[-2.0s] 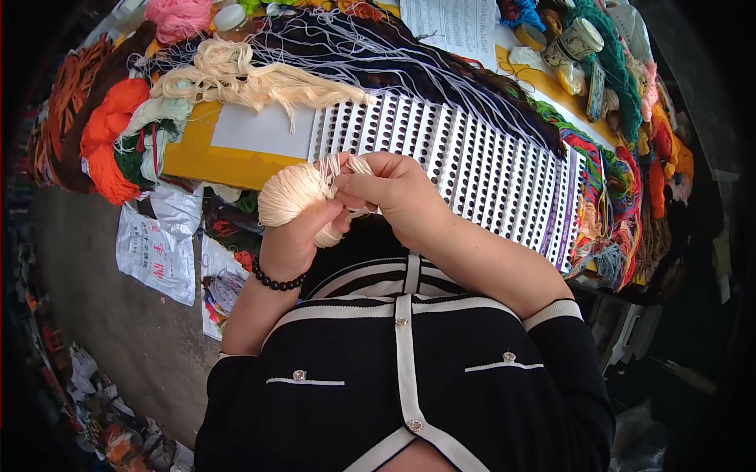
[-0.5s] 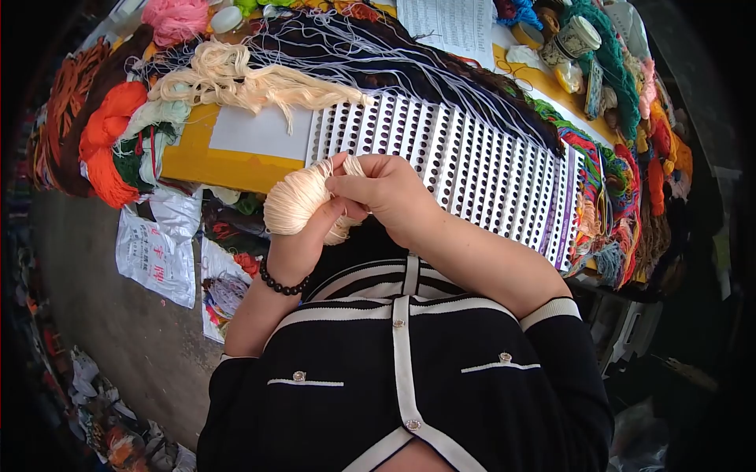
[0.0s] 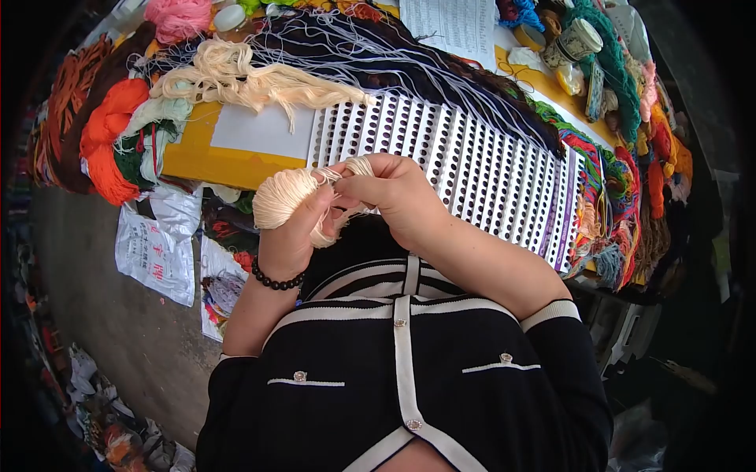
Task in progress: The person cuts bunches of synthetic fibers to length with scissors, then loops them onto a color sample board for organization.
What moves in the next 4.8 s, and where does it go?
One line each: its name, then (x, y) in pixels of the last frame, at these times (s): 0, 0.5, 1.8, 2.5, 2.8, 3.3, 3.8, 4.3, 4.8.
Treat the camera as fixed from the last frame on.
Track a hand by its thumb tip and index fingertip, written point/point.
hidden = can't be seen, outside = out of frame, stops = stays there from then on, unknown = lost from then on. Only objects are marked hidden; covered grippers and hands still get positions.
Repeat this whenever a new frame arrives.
large cream thread skein: (286, 197) (224, 224) (312, 195) (305, 110) (342, 106) (338, 105) (345, 97) (327, 95) (339, 98)
small bunch of cream strands: (357, 168) (487, 118) (435, 142) (542, 147) (518, 141) (519, 143) (503, 136) (501, 137) (434, 123)
left hand: (325, 192)/(335, 169) (116, 225)/(117, 222) (359, 202)/(364, 212) (342, 83)/(350, 81) (384, 94)/(384, 95) (374, 109)/(372, 95) (377, 78)/(378, 71) (381, 87)/(366, 67) (388, 96)/(392, 80)
right hand: (344, 187)/(336, 186) (576, 116)/(568, 111) (388, 217)/(382, 200) (469, 90)/(467, 91) (400, 103)/(401, 117) (400, 98)/(404, 111) (405, 103)/(404, 106) (413, 100)/(404, 98) (416, 99)/(407, 96)

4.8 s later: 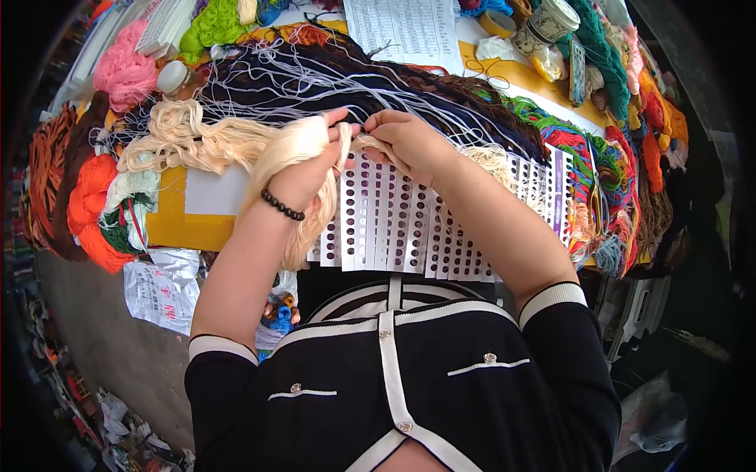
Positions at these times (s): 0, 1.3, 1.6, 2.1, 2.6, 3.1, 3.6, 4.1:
large cream thread skein: (289, 153) (201, 203) (226, 256) (238, 270) (234, 272) (250, 269) stops
small bunch of cream strands: (396, 156) (232, 127) stops
small bunch of cream strands: hidden hidden hidden (272, 248) (286, 246) (297, 237) stops
white perforated sample card: (353, 205) (336, 201) hidden hidden hidden hidden hidden hidden
left hand: (339, 141)/(343, 117) (183, 154)/(202, 144) (262, 256)/(266, 217) (278, 274)/(279, 228) (266, 261)/(270, 226) (291, 268)/(290, 223) stops
right hand: (371, 135)/(362, 132) (361, 150)/(360, 145) (278, 240)/(278, 238) (286, 258)/(283, 259) (296, 237)/(286, 241) (289, 258)/(288, 263) (290, 266)/(290, 269) (293, 260)/(290, 261)

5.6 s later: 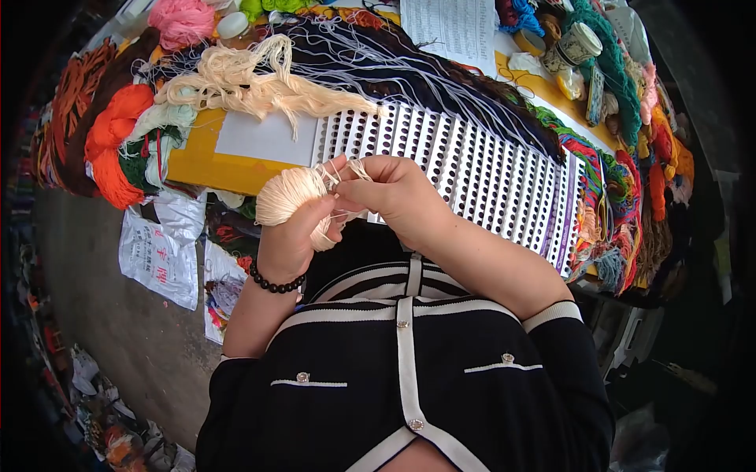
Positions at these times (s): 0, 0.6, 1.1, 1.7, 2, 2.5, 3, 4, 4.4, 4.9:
large cream thread skein: (289, 195) (302, 199) (279, 194) (291, 193) (294, 195) (278, 195) (297, 198) (288, 196) (249, 214) (215, 240)
small bunch of cream strands: (358, 170) (357, 165) (358, 150) (359, 168) (357, 171) (360, 150) (358, 171) (360, 170) (413, 114) (531, 149)
left hand: (329, 203)/(340, 167) (344, 204)/(348, 167) (308, 195)/(324, 168) (327, 200)/(342, 164) (333, 199)/(346, 166) (315, 198)/(329, 170) (338, 205)/(348, 164) (323, 198)/(336, 169) (182, 196)/(184, 163) (119, 256)/(113, 247)
right hand: (343, 190)/(341, 196) (342, 183)/(342, 192) (373, 149)/(363, 159) (344, 186)/(343, 194) (343, 188)/(340, 195) (367, 156)/(352, 163) (340, 192)/(331, 192) (342, 194)/(335, 191) (462, 115)/(452, 116) (645, 146)/(642, 144)

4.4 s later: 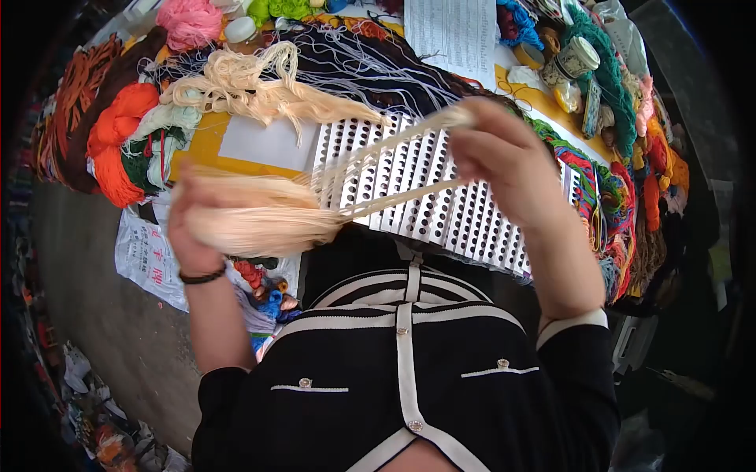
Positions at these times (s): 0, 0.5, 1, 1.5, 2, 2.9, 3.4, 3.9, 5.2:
large cream thread skein: (254, 218) (213, 243) (275, 206) (298, 194) (333, 130) (353, 120) (353, 115) (368, 119) (282, 160)
small bunch of cream strands: (419, 127) (528, 161) (441, 160) (431, 168) (533, 163) (532, 158) (528, 162) (468, 157) (325, 85)
left hand: (188, 197)/(190, 165) (117, 255)/(111, 245) (321, 201)/(341, 199) (346, 195)/(352, 186) (372, 106)/(377, 104) (396, 128)/(393, 120) (395, 120)/(387, 113) (417, 124)/(423, 106) (309, 164)/(320, 145)
right hand: (465, 130)/(455, 131) (640, 158)/(636, 157) (366, 244)/(360, 227) (529, 155)/(501, 151) (435, 134)/(433, 133) (418, 119)/(419, 132) (422, 124)/(421, 132) (432, 122)/(427, 124) (378, 155)/(378, 154)

